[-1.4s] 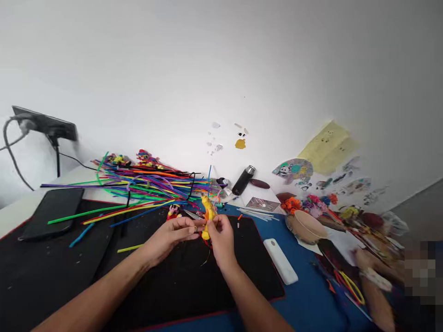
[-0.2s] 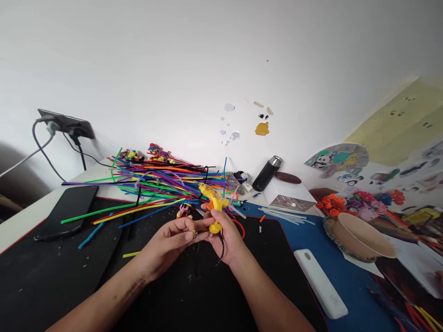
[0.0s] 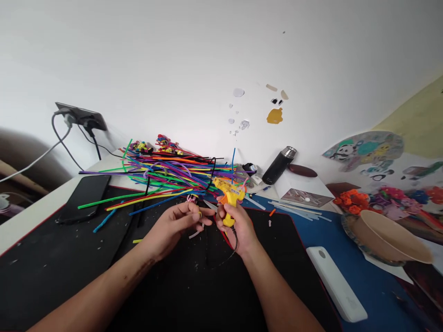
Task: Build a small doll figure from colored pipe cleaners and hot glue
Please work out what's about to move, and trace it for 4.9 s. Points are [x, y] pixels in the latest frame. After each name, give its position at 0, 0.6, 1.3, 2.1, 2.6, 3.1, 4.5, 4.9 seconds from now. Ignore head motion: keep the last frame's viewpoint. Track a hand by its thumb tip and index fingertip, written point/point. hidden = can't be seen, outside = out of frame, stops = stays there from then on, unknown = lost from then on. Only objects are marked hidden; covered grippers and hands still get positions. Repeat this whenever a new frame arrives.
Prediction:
yellow hot glue gun: [231, 196] [236, 198] [225, 205] stops
small yellow and black pipe cleaner piece: [200, 215] [191, 200] [197, 209] [208, 218] stops
left hand: [203, 215]/[201, 220] [196, 199]/[191, 204] [203, 208]/[197, 212] [212, 217]/[206, 223] [213, 220]/[206, 225] stops
right hand: [225, 204]/[222, 202] [231, 203]/[222, 208] [212, 211]/[211, 211] [210, 212]/[207, 217] [209, 214]/[207, 221] [207, 216]/[206, 223] [210, 214]/[207, 218] [207, 217]/[206, 221]

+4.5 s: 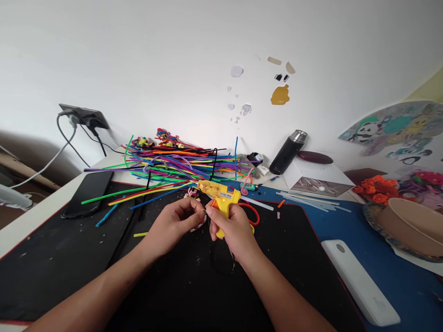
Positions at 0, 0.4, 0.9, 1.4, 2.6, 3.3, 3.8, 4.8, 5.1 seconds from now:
small yellow and black pipe cleaner piece: [205, 208] [205, 212] [204, 210] [203, 209] [204, 212] [199, 207] [191, 194] [183, 189] [184, 189]
left hand: [209, 212]/[202, 218] [211, 214]/[204, 220] [209, 212]/[200, 218] [208, 211]/[200, 218] [207, 212]/[200, 219] [206, 208]/[199, 213] [194, 195]/[189, 200] [185, 189]/[181, 194] [185, 190]/[182, 194]
right hand: [207, 205]/[206, 210] [205, 209]/[205, 213] [208, 205]/[206, 208] [204, 208]/[205, 209] [205, 208]/[206, 215] [212, 200]/[210, 206] [211, 202]/[205, 211] [208, 203]/[207, 222] [211, 202]/[208, 220]

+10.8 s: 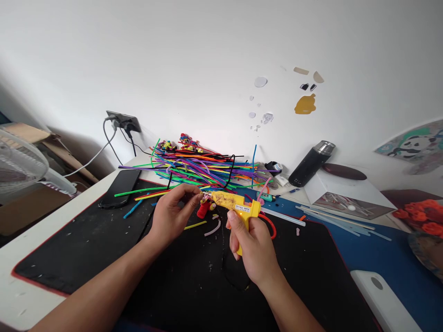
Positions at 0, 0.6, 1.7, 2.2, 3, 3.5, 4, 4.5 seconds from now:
yellow hot glue gun: [239, 205] [240, 205] [237, 206] [250, 200] [241, 204] stops
small yellow and black pipe cleaner piece: [203, 194] [203, 194] [197, 189] [212, 202] [219, 211] [220, 214] stops
left hand: [201, 195]/[200, 197] [200, 194]/[199, 197] [197, 189]/[193, 190] [215, 202]/[209, 207] [222, 212]/[215, 218] [223, 214]/[217, 219] stops
right hand: [229, 209]/[227, 233] [229, 208]/[228, 233] [228, 208]/[225, 227] [233, 204]/[233, 211] [223, 211]/[224, 216] stops

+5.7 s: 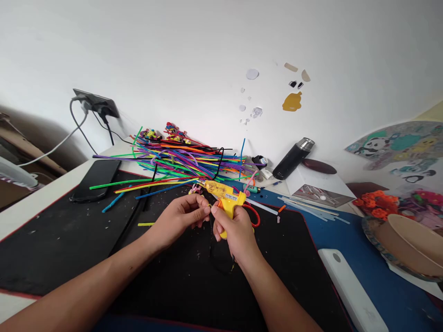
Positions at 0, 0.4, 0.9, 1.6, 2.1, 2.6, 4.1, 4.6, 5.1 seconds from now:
left hand: [215, 210]/[207, 213] [211, 206]/[208, 212] [207, 201]/[205, 203] [209, 207]/[210, 201] [209, 210]/[210, 205] stops

